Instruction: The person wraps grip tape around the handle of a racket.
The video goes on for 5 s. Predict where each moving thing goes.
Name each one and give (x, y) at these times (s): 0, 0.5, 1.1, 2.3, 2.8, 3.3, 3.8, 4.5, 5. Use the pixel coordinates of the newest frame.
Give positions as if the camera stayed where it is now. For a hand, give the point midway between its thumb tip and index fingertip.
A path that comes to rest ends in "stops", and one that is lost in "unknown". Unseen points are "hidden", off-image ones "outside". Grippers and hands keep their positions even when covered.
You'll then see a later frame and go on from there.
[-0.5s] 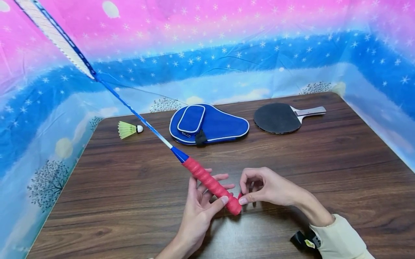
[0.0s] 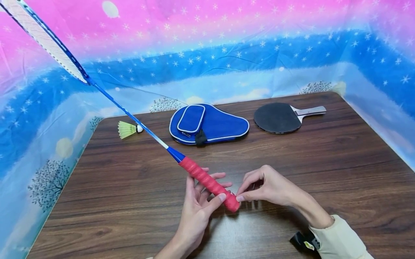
blue and white badminton racket: (128, 114) (128, 114) (135, 111) (119, 121) (112, 132) (122, 126) (123, 131) (119, 131) (140, 160)
red grip tape: (210, 183) (209, 183) (211, 183) (215, 187) (219, 193) (220, 191) (221, 191) (224, 181) (244, 166)
left hand: (211, 178) (210, 177) (212, 178) (183, 159) (175, 155) (171, 154) (181, 159) (177, 156) (186, 159)
right hand: (233, 194) (230, 194) (226, 201) (231, 202) (237, 206) (239, 205) (239, 205) (245, 189) (266, 164)

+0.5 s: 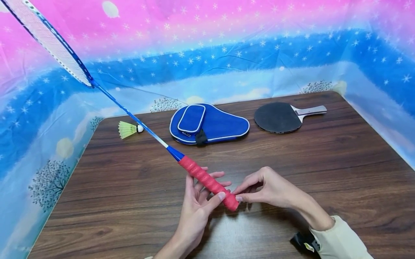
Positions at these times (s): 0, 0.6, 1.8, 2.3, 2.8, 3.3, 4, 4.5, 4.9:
blue and white badminton racket: (128, 114) (135, 111) (119, 121) (113, 132) (122, 126) (123, 131) (119, 130) (140, 160) (152, 165)
red grip tape: (209, 183) (211, 183) (215, 187) (220, 193) (220, 191) (221, 191) (225, 181) (244, 165) (247, 166)
left hand: (210, 177) (212, 177) (183, 159) (175, 155) (172, 153) (181, 159) (177, 156) (186, 159) (191, 163)
right hand: (230, 193) (226, 201) (232, 202) (238, 205) (239, 205) (239, 205) (245, 189) (266, 163) (267, 163)

